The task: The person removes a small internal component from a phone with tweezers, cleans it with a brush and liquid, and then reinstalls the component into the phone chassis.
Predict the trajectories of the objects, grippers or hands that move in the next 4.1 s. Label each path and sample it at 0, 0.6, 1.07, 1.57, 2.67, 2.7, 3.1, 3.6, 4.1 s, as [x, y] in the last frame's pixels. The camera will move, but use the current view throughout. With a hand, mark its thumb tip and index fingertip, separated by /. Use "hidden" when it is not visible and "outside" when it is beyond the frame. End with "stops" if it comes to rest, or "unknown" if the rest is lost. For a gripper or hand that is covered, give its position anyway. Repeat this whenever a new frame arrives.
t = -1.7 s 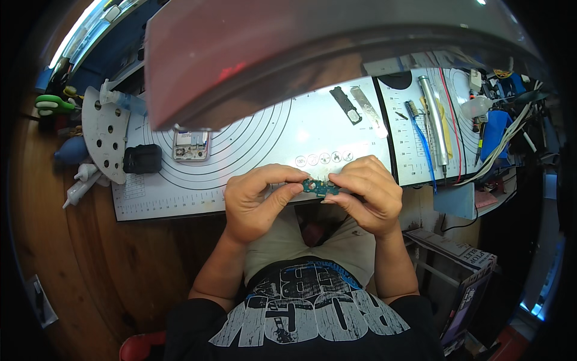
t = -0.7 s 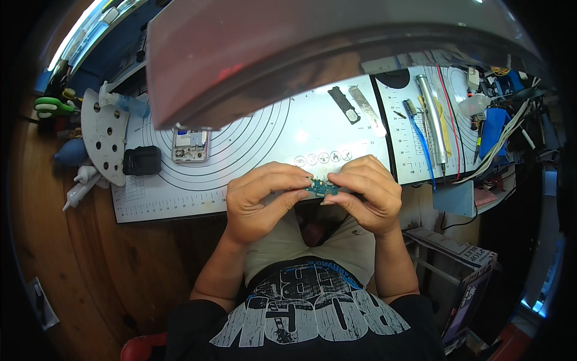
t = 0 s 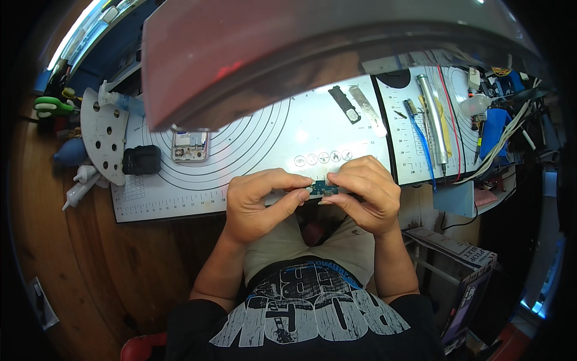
small green circuit board: [322, 189] [330, 171] [326, 162] [328, 168] [326, 193] stops
open phone chassis: [190, 139] [190, 139] [202, 112] [205, 103] [329, 311] [324, 307] [316, 304] [315, 300] [318, 306]
left hand: [300, 192]/[305, 181] [296, 168]/[294, 148] [217, 117]/[179, 98] [219, 112]/[183, 94] [273, 287]/[305, 230] [293, 291]/[317, 237] [320, 279]/[323, 242] [313, 272]/[317, 243] [316, 280]/[319, 251]
right hand: [324, 198]/[330, 175] [333, 177]/[339, 171] [333, 166]/[336, 157] [329, 168]/[332, 151] [354, 262]/[344, 227] [346, 265]/[336, 233] [339, 264]/[333, 264] [328, 271]/[328, 266] [331, 278]/[331, 280]

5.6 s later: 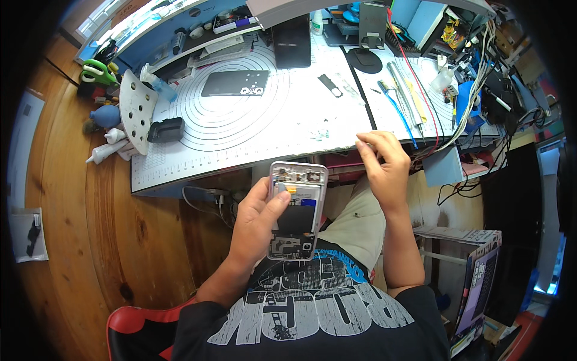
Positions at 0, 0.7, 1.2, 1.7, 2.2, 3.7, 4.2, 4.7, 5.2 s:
small green circuit board: [320, 135] [305, 162] [292, 181] [292, 191] [295, 190] [295, 190] [289, 180] stops
open phone chassis: [296, 212] [287, 212] [295, 220] [295, 224] [295, 224] [296, 228] [294, 224] [293, 220] [291, 219]
left hand: [286, 194]/[294, 179] [280, 194]/[282, 176] [292, 202]/[293, 187] [293, 204]/[293, 191] [291, 202]/[292, 188] [291, 194]/[289, 176] [284, 183]/[283, 169] [281, 181]/[280, 165] [280, 180]/[278, 163]
right hand: [360, 145]/[361, 136] [316, 168]/[316, 158] [307, 184]/[304, 174] [309, 200]/[303, 185] [311, 200]/[311, 186] [314, 197]/[312, 189] [308, 196]/[306, 183] [301, 207]/[297, 191] [308, 250]/[325, 254]

